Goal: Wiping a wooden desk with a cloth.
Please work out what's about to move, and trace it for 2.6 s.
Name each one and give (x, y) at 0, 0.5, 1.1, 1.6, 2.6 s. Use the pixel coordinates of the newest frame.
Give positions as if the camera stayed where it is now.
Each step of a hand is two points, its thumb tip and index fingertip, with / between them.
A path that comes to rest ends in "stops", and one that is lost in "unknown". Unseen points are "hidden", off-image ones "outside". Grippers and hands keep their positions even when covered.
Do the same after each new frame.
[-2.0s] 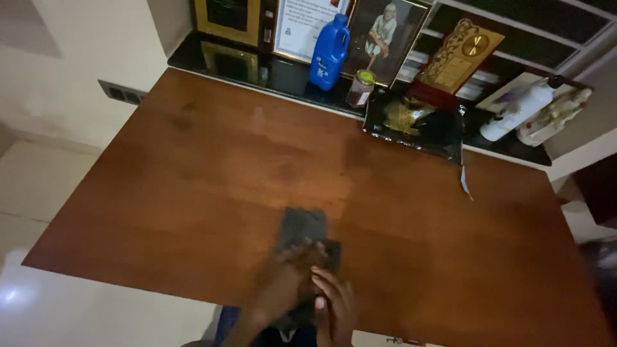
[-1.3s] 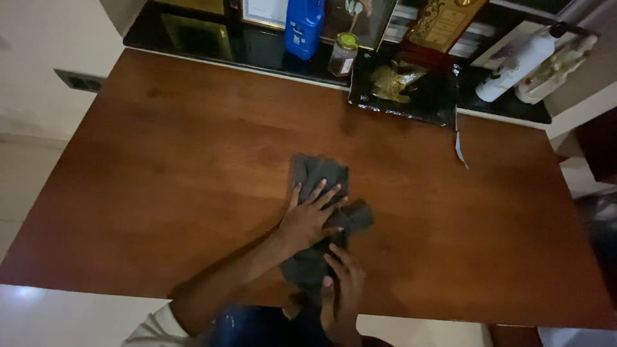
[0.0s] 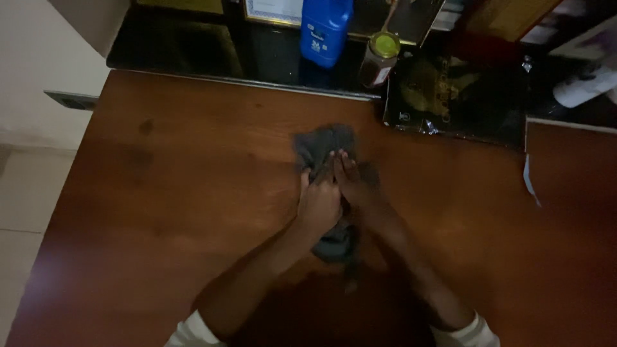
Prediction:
dark grey cloth: (333, 191) (325, 192) (335, 310) outside (343, 342)
left hand: (336, 190)/(336, 157) (323, 195)/(319, 194) (328, 299)/(331, 283) outside outside
right hand: (339, 199)/(337, 157) (332, 231)/(327, 180) outside/(350, 294) outside outside/(319, 338)

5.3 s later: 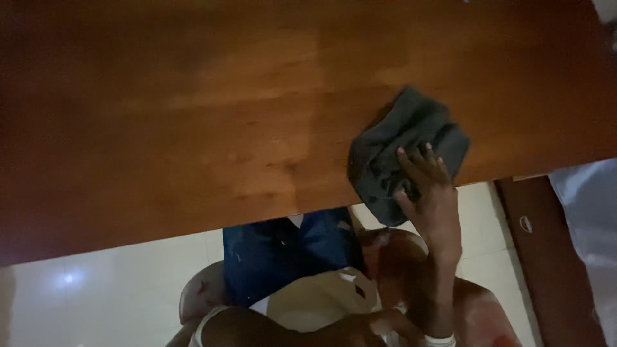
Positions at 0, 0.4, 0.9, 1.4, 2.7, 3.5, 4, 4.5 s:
dark grey cloth: (405, 154) (296, 164) (234, 178) (268, 193) (268, 192) (267, 192) (271, 191) (265, 192)
left hand: (301, 322)/(300, 314) (247, 238)/(250, 232) (272, 199)/(230, 162) (298, 215)/(281, 188) (266, 200)/(253, 160) (266, 200)/(256, 160) (265, 196)/(254, 156) (264, 194)/(248, 159)
right hand: (395, 189)/(396, 148) (276, 219)/(266, 166) (244, 229)/(234, 198) (291, 253)/(288, 210) (264, 189)/(263, 146) (268, 185)/(263, 153) stops

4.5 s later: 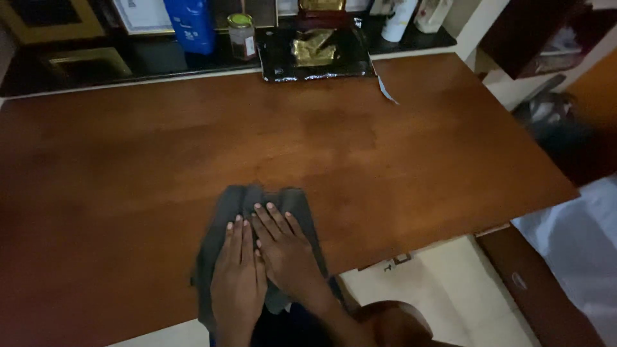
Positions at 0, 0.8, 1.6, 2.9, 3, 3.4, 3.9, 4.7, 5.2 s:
dark grey cloth: (257, 249) (256, 245) (258, 245) (259, 247) (260, 246) (262, 257) (266, 268) (270, 272) (270, 272)
left hand: (257, 249)/(242, 222) (254, 250)/(241, 222) (254, 251)/(242, 220) (258, 251)/(241, 221) (258, 252)/(242, 222) (263, 265)/(251, 252) (274, 280)/(260, 271) (280, 286)/(264, 277) (278, 286)/(265, 278)
right hand: (257, 244)/(254, 215) (257, 245)/(254, 213) (258, 241)/(255, 213) (258, 240)/(255, 215) (258, 241)/(255, 215) (263, 263)/(260, 229) (280, 284)/(274, 251) (284, 292)/(278, 257) (283, 292)/(276, 257)

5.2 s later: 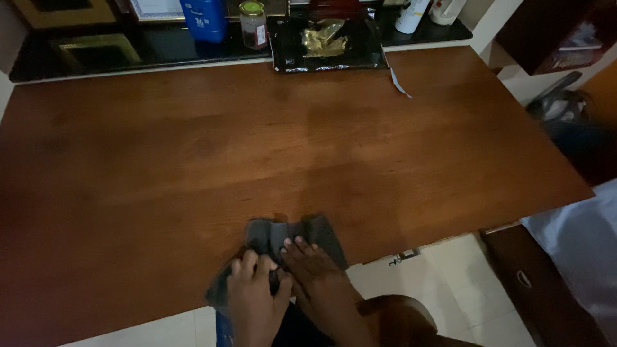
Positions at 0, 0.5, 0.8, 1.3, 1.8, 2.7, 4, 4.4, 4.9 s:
dark grey cloth: (279, 262) (279, 257) (278, 241) (270, 213) (271, 216) (274, 216) (391, 218) (333, 196) (308, 255)
left hand: (286, 276)/(273, 268) (286, 269)/(274, 245) (278, 240)/(266, 213) (269, 222)/(246, 200) (263, 218)/(237, 195) (271, 225)/(244, 202) (257, 236)/(238, 228) (253, 242)/(230, 225) (247, 256)/(235, 228)
right hand: (291, 282)/(286, 247) (288, 269)/(286, 239) (279, 235)/(275, 207) (251, 184)/(262, 149) (254, 178)/(258, 155) (256, 210)/(265, 166) (398, 235)/(407, 201) (307, 232)/(328, 172) (317, 290)/(316, 242)

